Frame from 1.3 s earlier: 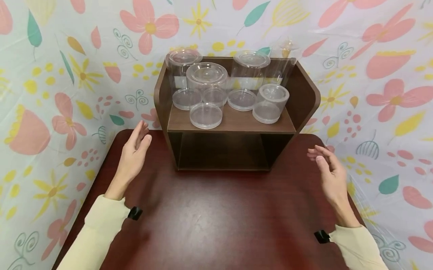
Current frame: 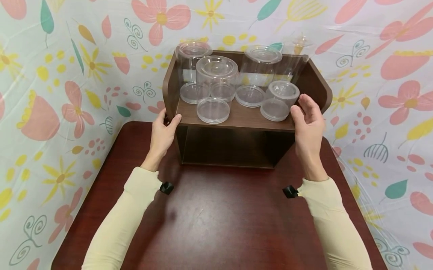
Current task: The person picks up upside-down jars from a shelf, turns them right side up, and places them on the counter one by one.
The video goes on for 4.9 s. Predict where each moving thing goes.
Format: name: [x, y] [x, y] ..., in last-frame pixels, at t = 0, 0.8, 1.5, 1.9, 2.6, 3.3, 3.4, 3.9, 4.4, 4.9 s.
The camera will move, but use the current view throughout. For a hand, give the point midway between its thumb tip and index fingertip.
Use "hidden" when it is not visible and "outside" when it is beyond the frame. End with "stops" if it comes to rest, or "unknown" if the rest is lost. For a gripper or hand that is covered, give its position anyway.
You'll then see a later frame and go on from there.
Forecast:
small clear plastic jar: [279, 100] [278, 101] [278, 100] [280, 102] [287, 109] [289, 132] [289, 135] [284, 147] [276, 156] [268, 160]
left hand: [185, 111] [184, 111] [184, 111] [184, 111] [184, 111] [184, 112] [184, 112] [180, 111] [170, 127] [191, 147]
right hand: [304, 101] [290, 90] [288, 90] [291, 92] [299, 100] [306, 125] [307, 127] [303, 141] [295, 150] [287, 155]

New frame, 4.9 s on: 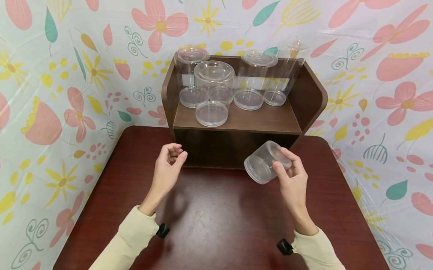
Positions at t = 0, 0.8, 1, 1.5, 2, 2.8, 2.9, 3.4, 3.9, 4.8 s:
small clear plastic jar: [267, 162] [251, 168] [246, 169] [239, 171] [235, 172] [229, 170] [228, 170] [222, 166] [216, 156] [222, 159]
left hand: [190, 150] [221, 168] [224, 169] [230, 175] [234, 178] [227, 172] [226, 171] [218, 163] [214, 152] [227, 152]
right hand: [285, 156] [269, 163] [264, 165] [257, 166] [253, 168] [259, 165] [265, 162] [305, 145] [315, 129] [308, 125]

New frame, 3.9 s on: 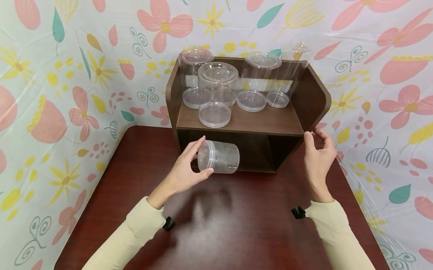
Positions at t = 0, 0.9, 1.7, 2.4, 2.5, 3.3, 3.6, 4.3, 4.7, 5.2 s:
small clear plastic jar: [219, 157] [225, 160] [227, 171] [231, 176] stops
left hand: [216, 153] [229, 153] [235, 166] [239, 173] [239, 173] [243, 175] [243, 175] [233, 151] [213, 121] [213, 79]
right hand: [318, 131] [311, 127] stops

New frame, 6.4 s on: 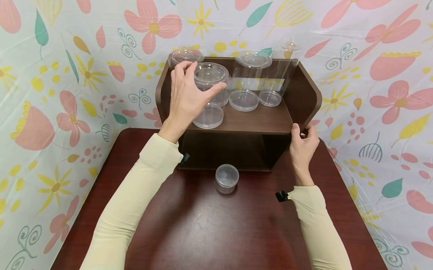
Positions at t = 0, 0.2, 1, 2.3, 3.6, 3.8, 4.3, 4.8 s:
large wide clear plastic jar: [208, 95] [210, 97] [214, 100] [199, 133] [208, 159] [212, 160] [218, 164] [220, 168]
left hand: [218, 73] [220, 76] [222, 78] [180, 114] [193, 148] [197, 149] [203, 152] [204, 157]
right hand: [303, 126] [303, 127] [304, 127] [304, 128] [259, 170] [252, 174] [242, 177] [243, 176]

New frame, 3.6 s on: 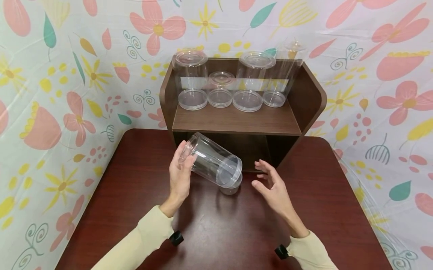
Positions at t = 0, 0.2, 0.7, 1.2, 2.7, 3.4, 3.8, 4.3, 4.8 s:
large wide clear plastic jar: [212, 160] [215, 161] [221, 165] [224, 169] [265, 159] [292, 152] [293, 151] [278, 161] [267, 171]
left hand: [196, 148] [200, 150] [206, 153] [207, 158] [165, 139] [172, 121] [179, 116] stops
right hand: [263, 171] [255, 175] [246, 178] [246, 177] [295, 160] [319, 148] [315, 143] [296, 153] [281, 162]

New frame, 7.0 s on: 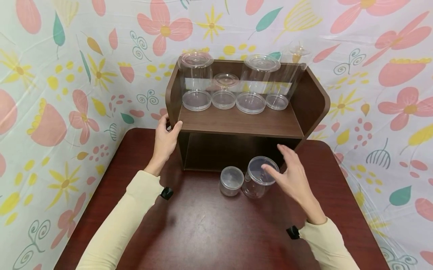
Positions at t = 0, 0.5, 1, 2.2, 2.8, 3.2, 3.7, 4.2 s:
tall narrow clear plastic jar: [288, 76] [288, 76] [288, 76] [287, 76] [295, 75] [309, 74] [323, 86] [319, 109]
right hand: [278, 156] [302, 113] [312, 67] [302, 48] [310, 47] [327, 46] [359, 59] [364, 87]

